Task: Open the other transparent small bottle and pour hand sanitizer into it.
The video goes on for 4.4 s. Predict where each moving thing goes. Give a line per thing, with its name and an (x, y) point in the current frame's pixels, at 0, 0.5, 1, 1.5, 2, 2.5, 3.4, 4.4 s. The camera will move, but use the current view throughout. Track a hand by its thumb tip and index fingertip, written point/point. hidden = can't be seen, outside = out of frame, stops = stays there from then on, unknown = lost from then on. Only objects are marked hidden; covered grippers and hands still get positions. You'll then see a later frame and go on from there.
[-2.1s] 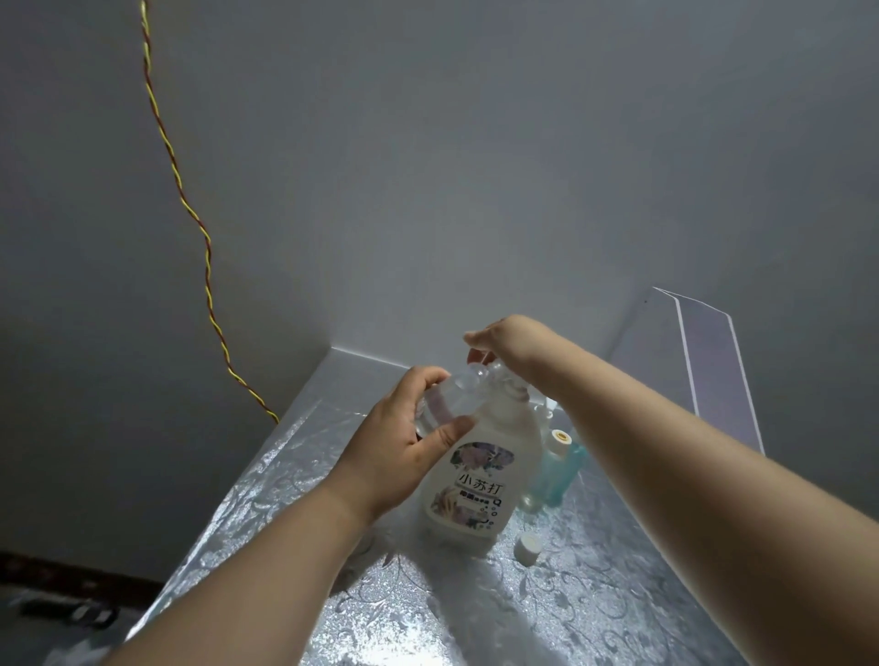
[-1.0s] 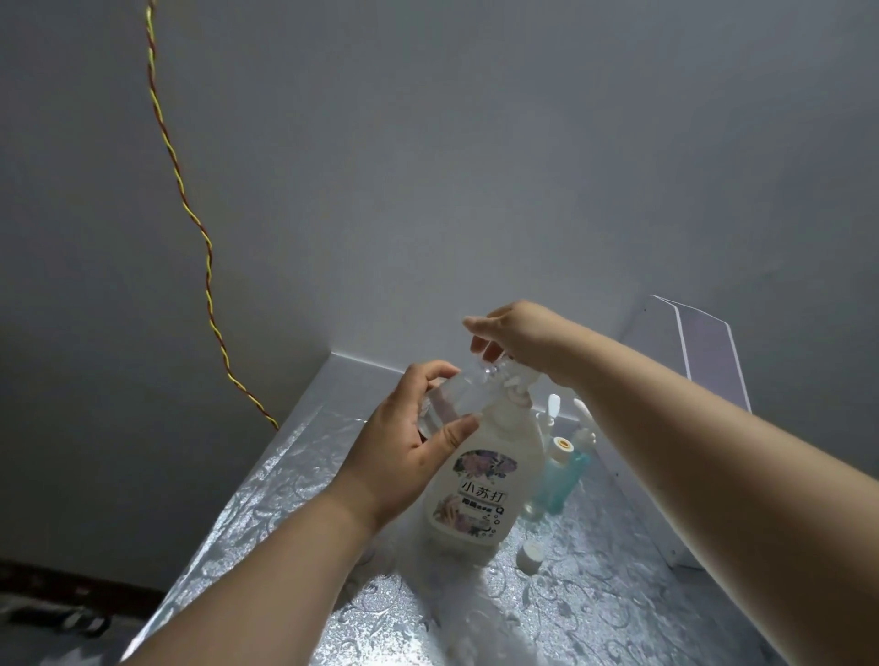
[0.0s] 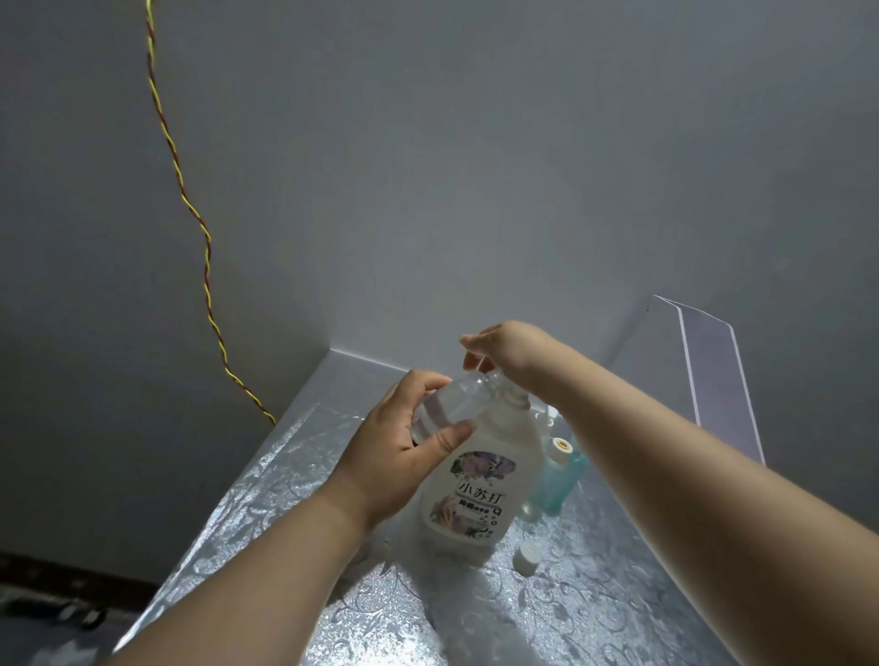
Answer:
small clear bottle with white screw top: (452, 404) (450, 398) (452, 395) (453, 399) (452, 404) (459, 398) (458, 404) (474, 433)
small white screw cap: (527, 558) (527, 558) (527, 558) (527, 558) (527, 558) (527, 558) (533, 554) (537, 397)
left hand: (473, 422)/(456, 391) (474, 418)/(459, 379) (477, 418)/(466, 375) (476, 420)/(464, 382) (476, 425)/(461, 390) (470, 417)/(462, 382) (468, 416)/(458, 396) (482, 446)/(489, 422)
right hand: (458, 335)/(461, 375) (466, 330)/(466, 361) (460, 316)/(465, 350) (461, 320)/(465, 357) (464, 327)/(463, 362) (537, 297)/(513, 314) (532, 549)/(514, 546) (528, 402)/(522, 380)

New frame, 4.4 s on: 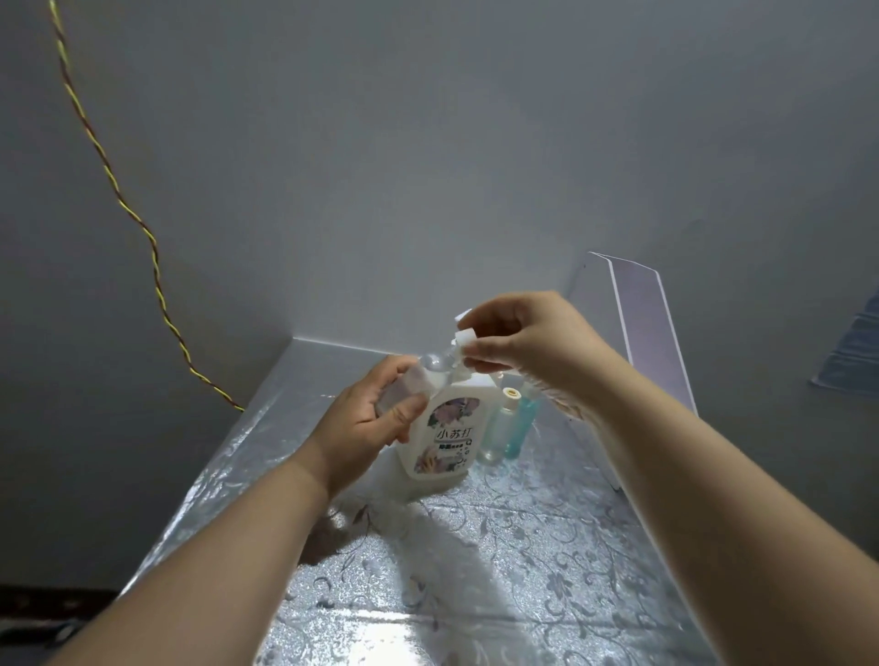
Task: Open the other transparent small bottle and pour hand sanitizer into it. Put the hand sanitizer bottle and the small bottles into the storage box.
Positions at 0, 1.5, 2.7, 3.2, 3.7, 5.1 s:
large white hand sanitizer pump bottle: (448, 426) (448, 426) (448, 426) (450, 419) (524, 395) (667, 380)
small clear bottle with white screw top: (416, 382) (432, 383) (531, 444) (524, 436) stops
small white screw cap: (466, 342) (461, 364) (551, 401) (546, 392) hidden (544, 405)
left hand: (426, 394)/(434, 375) (436, 397)/(448, 370) (451, 431)/(414, 353) (467, 447)/(428, 368) (515, 419)/(503, 360) (643, 439)/(609, 371)
right hand: (465, 351)/(459, 333) (451, 362)/(472, 378) (547, 408)/(549, 412) (536, 395)/(538, 380) (527, 377)/(532, 327) (649, 347)/(698, 347)

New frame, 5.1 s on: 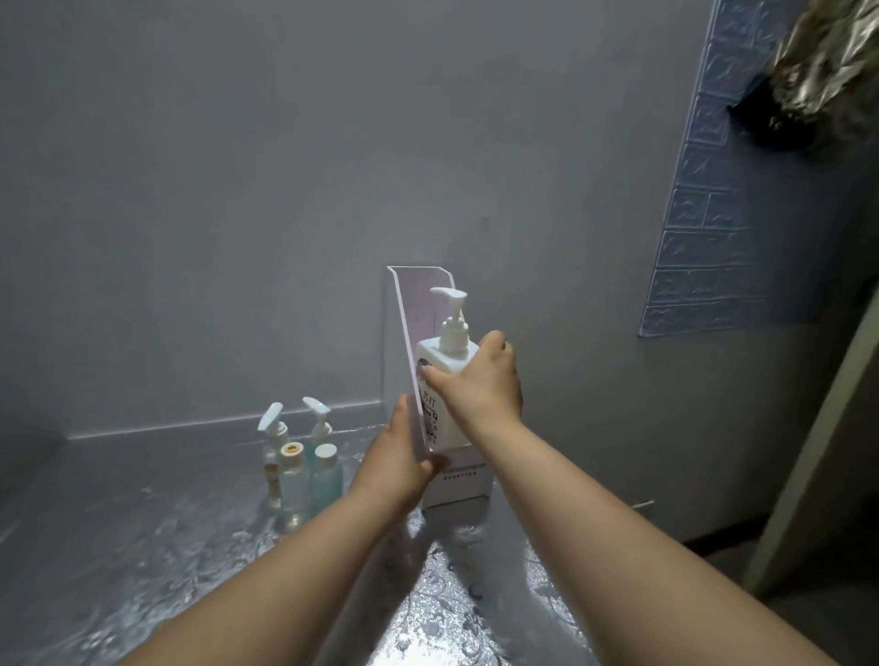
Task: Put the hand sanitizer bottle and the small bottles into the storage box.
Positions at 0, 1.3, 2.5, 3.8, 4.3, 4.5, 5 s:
large white hand sanitizer pump bottle: (446, 391) (427, 380) (423, 357) stops
small teal pump bottle: (317, 442) (317, 442) (312, 458) (439, 397) (430, 405) stops
small clear pump bottle with label: (273, 463) (273, 463) hidden hidden (272, 467) (269, 429) (405, 383)
left hand: (448, 454)/(409, 390) (442, 456)/(406, 387) (303, 409)/(299, 391) (386, 395)/(371, 366) (272, 420)/(277, 405) (285, 379)/(291, 364) (397, 336)/(398, 297)
right hand: (424, 363)/(477, 348) (448, 361)/(438, 361) (324, 403)/(336, 406) (445, 355)/(441, 352) (461, 370)/(439, 369) (419, 350)/(403, 335) (403, 323)/(399, 310)

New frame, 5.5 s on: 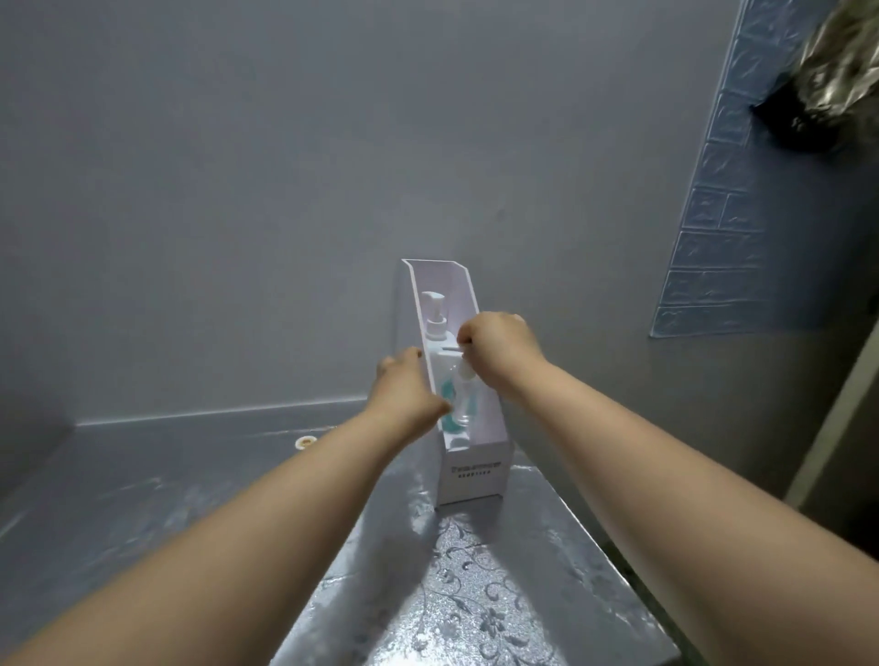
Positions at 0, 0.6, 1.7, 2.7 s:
small clear bottle with white screw top: (338, 488) (338, 488) (461, 385) (484, 422)
small clear bottle with yellow-topped cap: (306, 445) (306, 445) (401, 350) (464, 425)
small clear pump bottle with label: (466, 395) (461, 416) hidden hidden
left hand: (453, 405)/(425, 357) (400, 399)/(398, 369) (413, 323)/(398, 320) (475, 396)/(475, 387)
right hand: (485, 350)/(476, 359) (465, 353)/(440, 337) (448, 337)/(462, 336) (480, 418)/(481, 403)

